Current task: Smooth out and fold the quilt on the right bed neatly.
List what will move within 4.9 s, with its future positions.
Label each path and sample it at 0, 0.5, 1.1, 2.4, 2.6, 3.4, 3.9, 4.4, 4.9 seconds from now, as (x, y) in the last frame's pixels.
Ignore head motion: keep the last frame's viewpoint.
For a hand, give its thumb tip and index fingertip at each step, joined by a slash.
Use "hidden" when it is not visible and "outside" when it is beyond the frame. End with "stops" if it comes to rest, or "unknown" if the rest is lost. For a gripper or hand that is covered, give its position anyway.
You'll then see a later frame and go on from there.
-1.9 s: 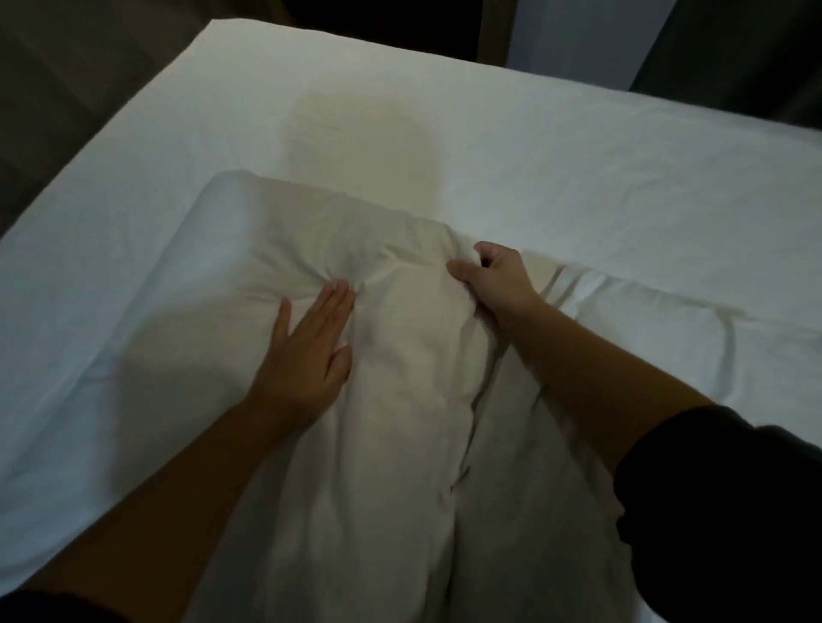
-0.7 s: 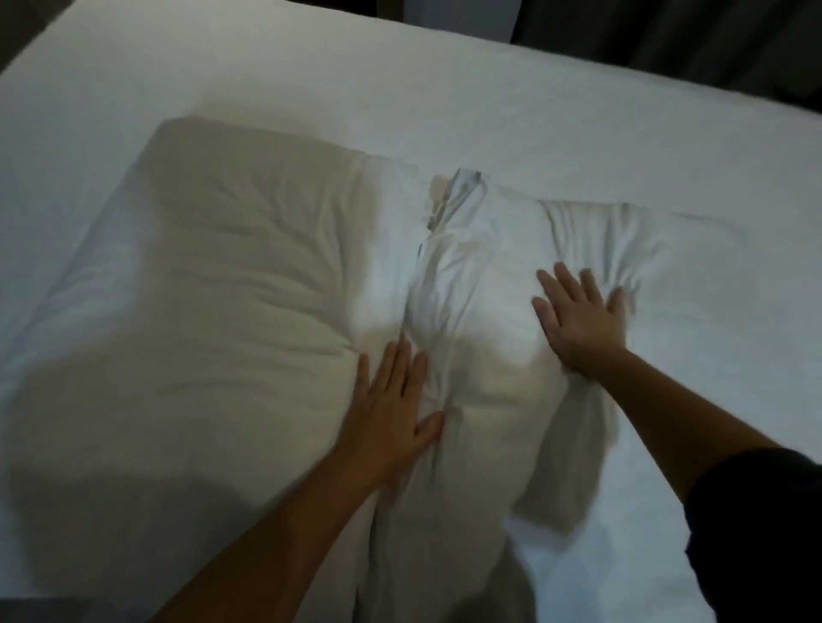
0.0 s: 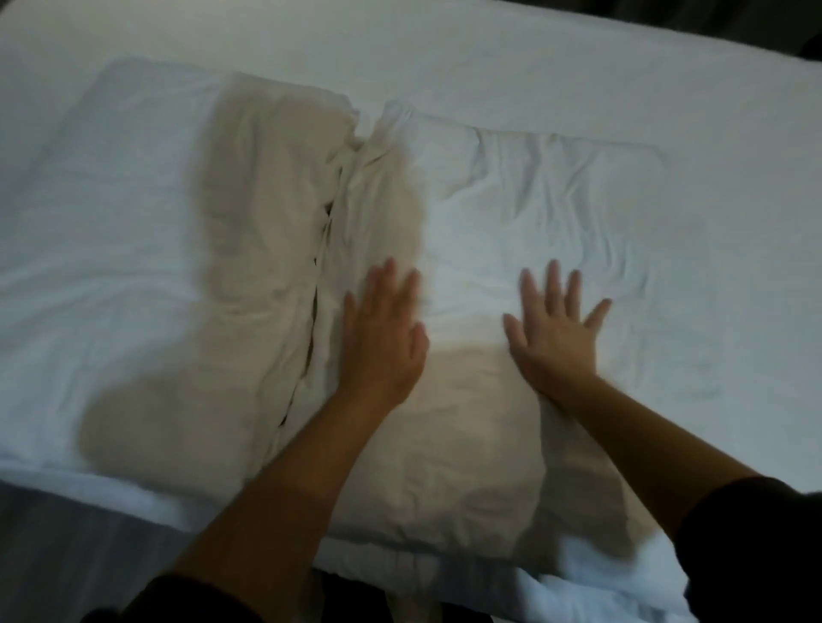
white quilt: (340, 308) (321, 313) (262, 281) (331, 298) (334, 290) (304, 293) (320, 306) (244, 283) (216, 282)
left hand: (413, 327)/(405, 279) (215, 341)/(207, 293) (75, 281)/(52, 244) (384, 343)/(342, 348) (378, 341)/(348, 359) (313, 341)/(310, 332) (235, 348)/(221, 313) (88, 262)/(76, 230) (32, 228)/(42, 253)
right hand: (511, 316)/(531, 274) (318, 347)/(334, 295) (197, 284)/(237, 244) (352, 280)/(372, 274) (352, 269)/(381, 255) (264, 243)/(291, 276) (316, 277)/(337, 285) (186, 235)/(211, 194) (169, 253)/(212, 216)

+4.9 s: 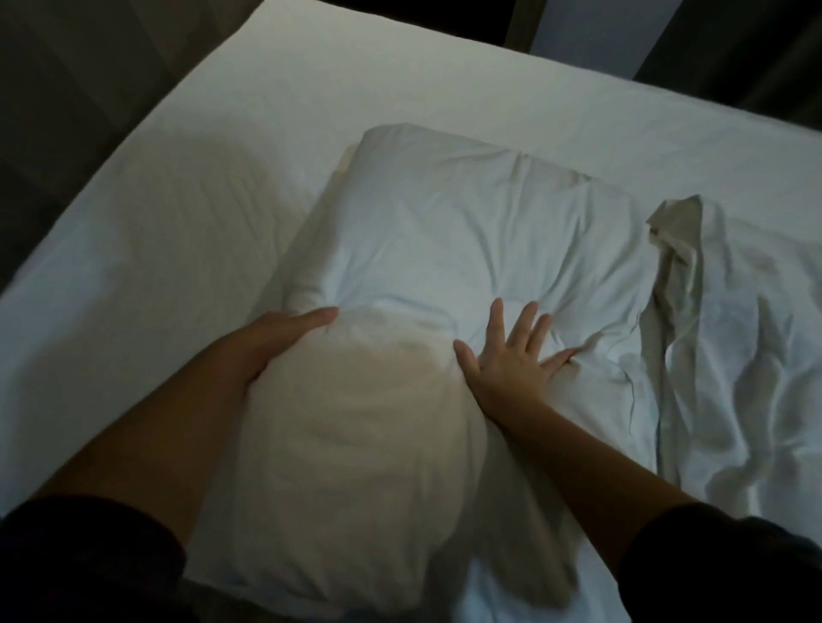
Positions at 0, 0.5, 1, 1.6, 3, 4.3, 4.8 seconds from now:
white quilt: (539, 385) (703, 392) outside outside outside outside outside
left hand: (340, 305)/(320, 326) (683, 241)/(637, 210) outside outside outside outside outside
right hand: (460, 340)/(500, 302) (733, 194)/(633, 224) outside outside outside/(815, 424) (784, 487)/(724, 463) (763, 465)/(710, 443)

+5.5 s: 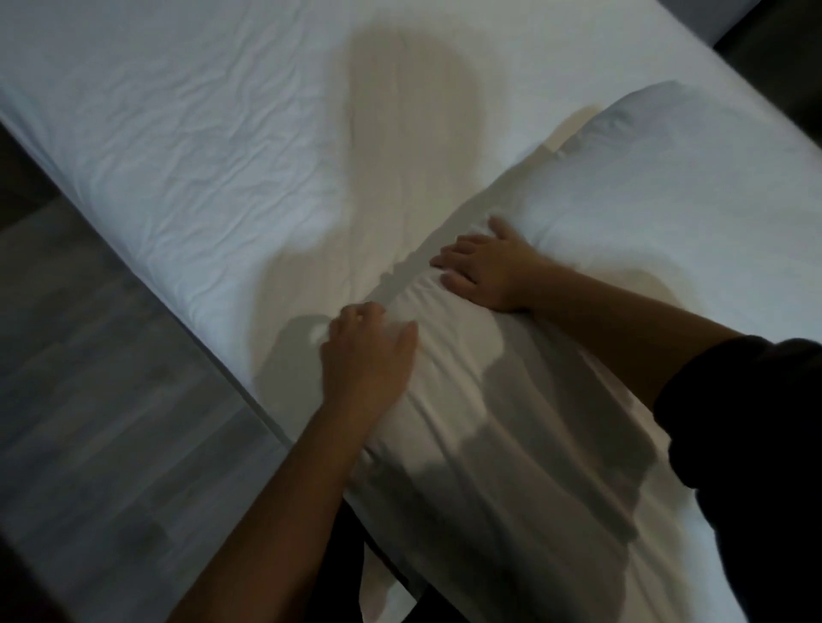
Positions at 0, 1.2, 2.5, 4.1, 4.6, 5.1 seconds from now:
white quilt: (597, 340) (621, 366) (603, 402) (591, 355) (394, 73) outside
left hand: (407, 319)/(382, 317) (526, 375)/(515, 317) (663, 621)/(712, 609) (538, 229)/(475, 228) unknown
right hand: (442, 272)/(435, 258) (688, 191)/(693, 164) (746, 388)/(794, 365) (737, 425)/(713, 458) unknown

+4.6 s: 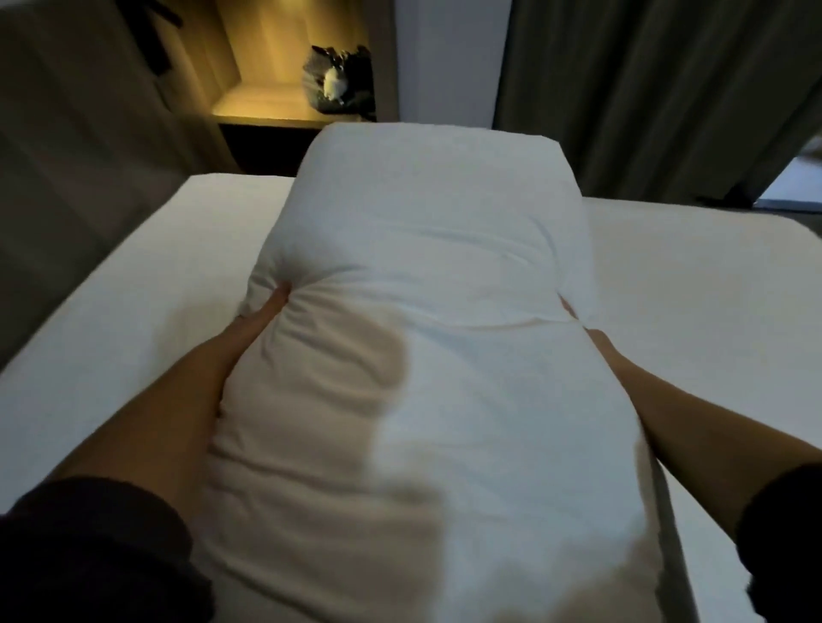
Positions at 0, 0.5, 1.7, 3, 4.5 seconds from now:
white quilt: (359, 340) (79, 260) (135, 279) (83, 261) (73, 255)

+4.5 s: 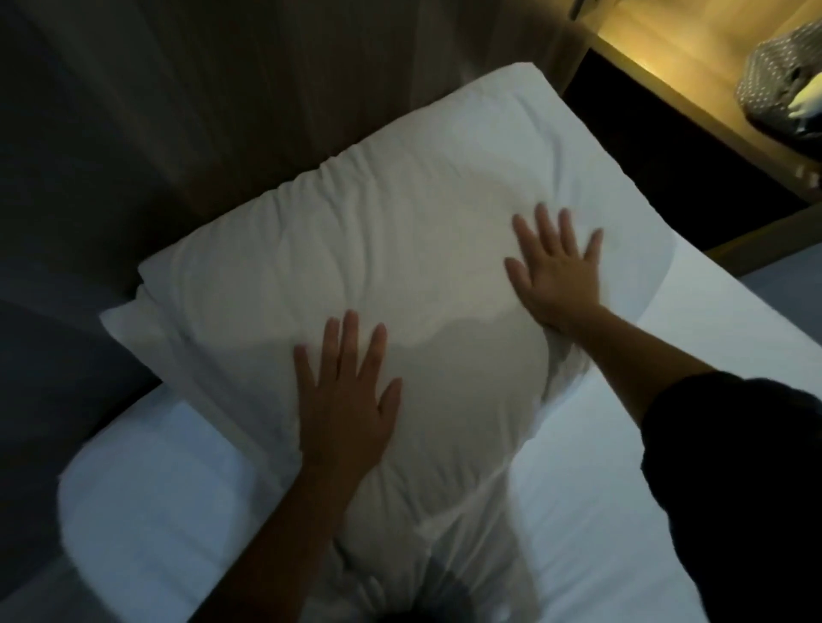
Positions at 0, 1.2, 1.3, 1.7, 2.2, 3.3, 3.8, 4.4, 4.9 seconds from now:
white quilt: (411, 289) (408, 295) (410, 294) (414, 296) (390, 340) (372, 374) (383, 357) (384, 349) (379, 351)
left hand: (391, 381)/(373, 334) (389, 271)/(341, 227) (388, 270)/(342, 226) (387, 346)/(365, 288) (278, 553)/(284, 498) (377, 608)/(380, 561) (398, 574)/(399, 553) (386, 551)/(380, 530) (367, 554)/(352, 566)
right hand: (510, 259)/(521, 220) (492, 227)/(519, 199) (495, 228)/(520, 199) (492, 317)/(507, 276) (397, 572)/(451, 518) (417, 577)/(417, 543) (383, 565)/(394, 531) (374, 539)/(382, 540) (377, 538)/(374, 544)

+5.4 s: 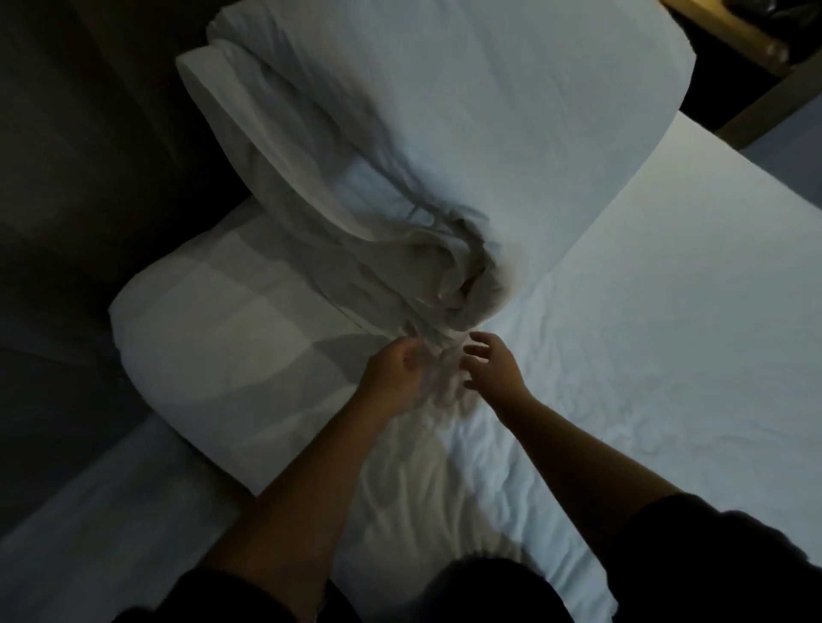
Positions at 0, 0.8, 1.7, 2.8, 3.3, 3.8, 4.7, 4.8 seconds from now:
white quilt: (443, 141) (443, 148) (467, 91) (473, 115) (479, 115) (477, 120) (479, 129) (478, 127)
left hand: (424, 364)/(425, 350) (436, 345)/(449, 325) (442, 230)/(439, 244) (302, 88)/(289, 87) (263, 85)/(244, 76) (229, 90)/(206, 81) (255, 71)/(247, 111) (252, 83)/(253, 117)
right hand: (463, 355)/(469, 338) (466, 317)/(450, 316) (458, 156)/(470, 111) (332, 31)/outside (335, 39)/outside (328, 42)/outside (332, 55)/(324, 5) (331, 59)/(324, 8)

